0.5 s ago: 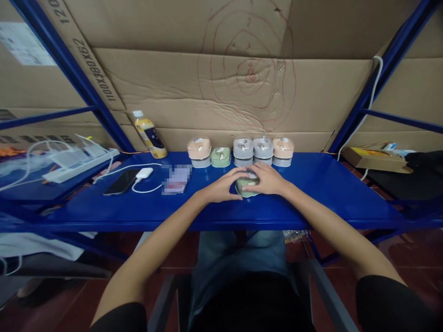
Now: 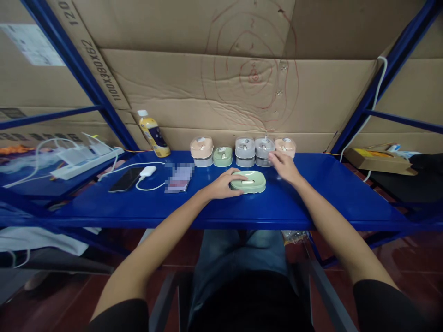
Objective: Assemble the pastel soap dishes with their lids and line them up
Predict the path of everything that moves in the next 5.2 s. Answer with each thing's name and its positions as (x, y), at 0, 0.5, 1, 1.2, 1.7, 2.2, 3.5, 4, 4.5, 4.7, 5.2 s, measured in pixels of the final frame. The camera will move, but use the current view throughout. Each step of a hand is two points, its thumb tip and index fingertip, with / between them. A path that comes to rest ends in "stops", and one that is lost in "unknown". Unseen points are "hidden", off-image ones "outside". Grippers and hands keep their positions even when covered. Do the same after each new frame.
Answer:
green soap dish: (248, 182) (239, 164) (251, 183) (251, 185) (246, 183) (251, 181) (262, 186) (301, 182) (301, 163) (301, 157) (295, 157)
green soap dish: (223, 157) (223, 157) (223, 157) (223, 157) (223, 157) (223, 157) (223, 157) (223, 157) (227, 156) (228, 162) (248, 178)
left hand: (243, 193)/(248, 177) (233, 172)/(234, 168) (245, 195)/(248, 175) (245, 198)/(245, 163) (249, 198)/(245, 166) (244, 194)/(243, 167) (266, 198)/(254, 172) (276, 182)/(274, 169) (227, 166)/(222, 156) (229, 170)/(222, 163) (242, 190)/(238, 176)
right hand: (265, 155)/(264, 158) (264, 160)/(269, 167) (262, 156)/(264, 157) (247, 170)/(251, 161) (238, 190)/(243, 171) (271, 153)/(258, 157) (261, 175)/(270, 179) (294, 171)/(309, 167) unknown

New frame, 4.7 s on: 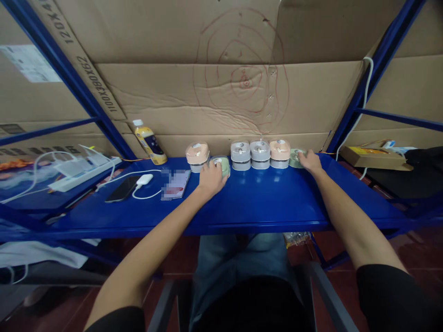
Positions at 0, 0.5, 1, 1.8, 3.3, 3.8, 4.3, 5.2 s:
green soap dish: (298, 158) (291, 158) (276, 158) (273, 163) stops
green soap dish: (221, 167) (239, 182) (250, 183) (249, 183) (248, 187) (249, 185) (267, 155) (277, 149)
gray soap dish: (240, 150) (235, 151) (217, 151) stops
gray soap dish: (241, 165) (235, 165) (219, 166) stops
gray soap dish: (260, 149) (255, 150) (238, 150) stops
gray soap dish: (260, 164) (255, 164) (238, 165) stops
peach soap dish: (280, 149) (274, 149) (257, 150) stops
pale peach soap dish: (280, 163) (274, 163) (257, 165) stops
left hand: (226, 175)/(219, 167) (239, 194)/(234, 180) (246, 196)/(248, 177) (244, 190)/(247, 184) (248, 200)/(244, 167) (243, 198)/(244, 171) (233, 172)/(232, 160) (207, 159)/(187, 149)
right hand: (298, 153)/(306, 154) (294, 152)/(298, 153) (279, 149)/(283, 149) (269, 164)/(271, 156) (246, 197)/(239, 176) (258, 198)/(246, 173) (274, 164)/(272, 145) (289, 144)/(294, 147)

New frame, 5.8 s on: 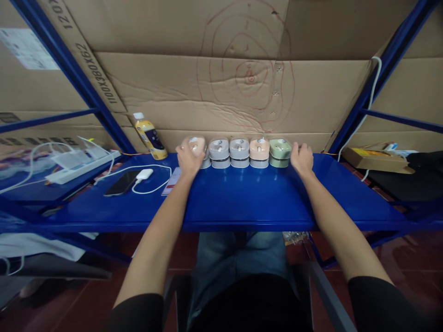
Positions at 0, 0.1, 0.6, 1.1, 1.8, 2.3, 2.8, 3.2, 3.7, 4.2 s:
peach soap dish: (195, 147) (191, 142) (246, 182) (248, 185) (231, 168) (250, 185) (253, 188) (251, 186) (256, 187) (315, 170)
left hand: (203, 154)/(189, 139) (200, 151)/(184, 135) (242, 195)/(247, 168) (245, 198)/(249, 176) (230, 171)/(231, 172) (246, 199)/(249, 187) (249, 207)/(245, 164) (250, 201)/(241, 164) (247, 200)/(243, 167) (209, 159)/(206, 146)
right hand: (296, 144)/(295, 148) (297, 141)/(296, 145) (247, 197)/(241, 164) (265, 167)/(266, 159) (268, 170)/(271, 163) (267, 166)/(270, 154) (252, 194)/(246, 169) (248, 198)/(242, 171) (257, 202)/(248, 173) (308, 164)/(320, 161)

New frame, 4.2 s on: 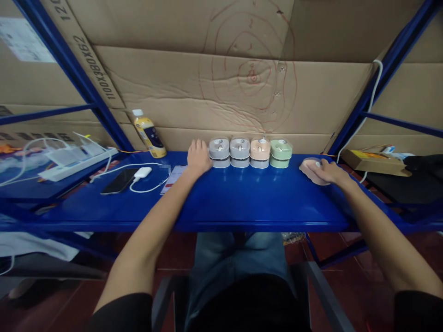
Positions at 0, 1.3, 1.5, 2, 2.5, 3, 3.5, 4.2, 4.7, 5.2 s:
peach soap dish: (315, 171) (298, 158) stops
gray soap dish: (203, 158) (249, 179) (248, 181) (249, 184) (248, 182) (242, 174) (250, 185) (252, 187) (249, 186) (248, 185)
left hand: (209, 158)/(206, 145) (249, 194)/(245, 169) (248, 196)/(241, 166) (245, 196)/(243, 164) (245, 187)/(247, 184) (237, 179)/(238, 177) (243, 197)/(249, 179) (245, 200)/(243, 164) stops
right hand: (308, 165)/(319, 163) (296, 156)/(309, 156) (297, 150)/(306, 149) (247, 189)/(246, 166) (267, 165)/(267, 162) (269, 163)/(269, 161) (265, 165)/(265, 161) (252, 191)/(248, 169) (246, 198)/(242, 174) (244, 198)/(241, 174)

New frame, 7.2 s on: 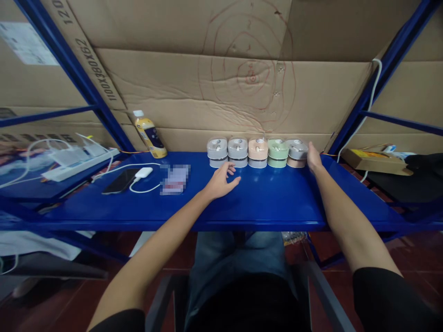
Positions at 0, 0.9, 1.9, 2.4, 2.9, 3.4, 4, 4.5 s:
green soap dish: (277, 162) (264, 162) stops
green soap dish: (278, 148) (264, 148) stops
peach soap dish: (296, 162) (283, 163) (283, 157) stops
gray soap dish: (298, 149) (283, 149) (263, 169) (249, 185) (247, 185) (246, 182) (230, 170) (246, 183)
gray soap dish: (217, 148) (202, 148) stops
gray soap dish: (217, 162) (203, 163) stops
gray soap dish: (237, 148) (223, 148) stops
gray soap dish: (239, 162) (223, 163) stops
peach soap dish: (258, 148) (243, 148) stops
pale peach soap dish: (258, 163) (244, 163) stops
left hand: (240, 178)/(236, 167) (240, 180)/(236, 170) (246, 190)/(238, 159) (244, 198)/(243, 174) (242, 197)/(242, 168) (244, 190)/(247, 183) (231, 178)/(226, 175) (242, 191)/(242, 181)
right hand: (310, 140)/(302, 145) (289, 145)/(288, 153) unknown

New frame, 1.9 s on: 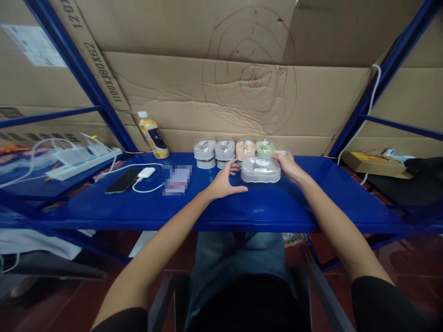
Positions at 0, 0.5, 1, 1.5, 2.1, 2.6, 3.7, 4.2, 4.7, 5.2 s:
gray soap dish: (265, 171) (251, 186) (249, 186) (248, 183) (232, 172) (248, 184) (252, 186) (257, 186) (317, 170) (299, 158)
left hand: (248, 191)/(240, 160) (246, 199)/(244, 175) (243, 198)/(244, 169) (245, 191)/(248, 184) (232, 179)/(228, 176) (244, 192)/(244, 182) (249, 203)/(243, 166) (249, 202)/(244, 169) (248, 199)/(246, 173) (247, 199)/(246, 175)

